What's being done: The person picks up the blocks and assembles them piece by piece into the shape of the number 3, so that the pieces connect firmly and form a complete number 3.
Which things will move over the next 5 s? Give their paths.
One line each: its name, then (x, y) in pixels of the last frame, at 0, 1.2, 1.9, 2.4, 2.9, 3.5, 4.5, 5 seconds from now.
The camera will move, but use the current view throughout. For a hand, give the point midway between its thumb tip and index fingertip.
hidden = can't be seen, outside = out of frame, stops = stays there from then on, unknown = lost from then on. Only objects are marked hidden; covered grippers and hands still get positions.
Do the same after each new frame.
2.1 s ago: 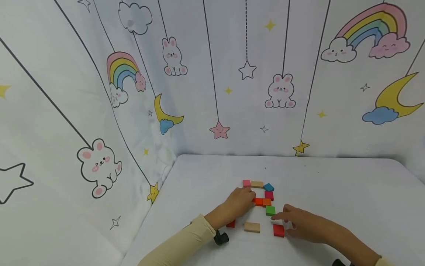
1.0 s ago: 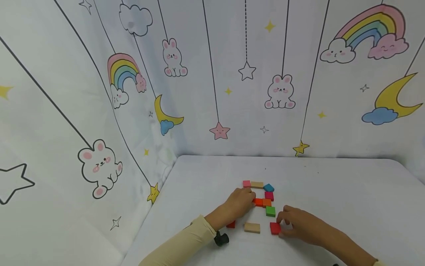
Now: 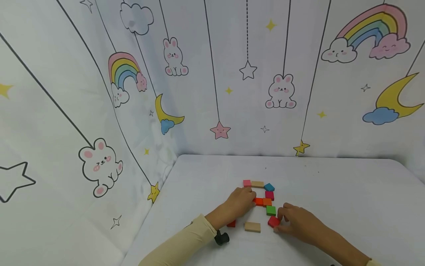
right hand: (279, 229) (278, 229) (270, 222) (259, 227) (260, 231) (263, 231) stops

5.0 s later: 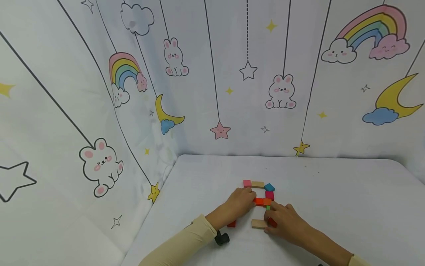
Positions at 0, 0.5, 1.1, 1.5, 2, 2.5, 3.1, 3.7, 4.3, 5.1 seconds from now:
red square block: (232, 224) (232, 224) (232, 224) (232, 224) (232, 224) (232, 224) (232, 224) (231, 221) (235, 221) (243, 220)
right hand: (266, 231) (266, 231) (266, 231) (265, 230) (264, 228) (249, 227) (237, 227) (237, 227) (240, 228) (248, 227)

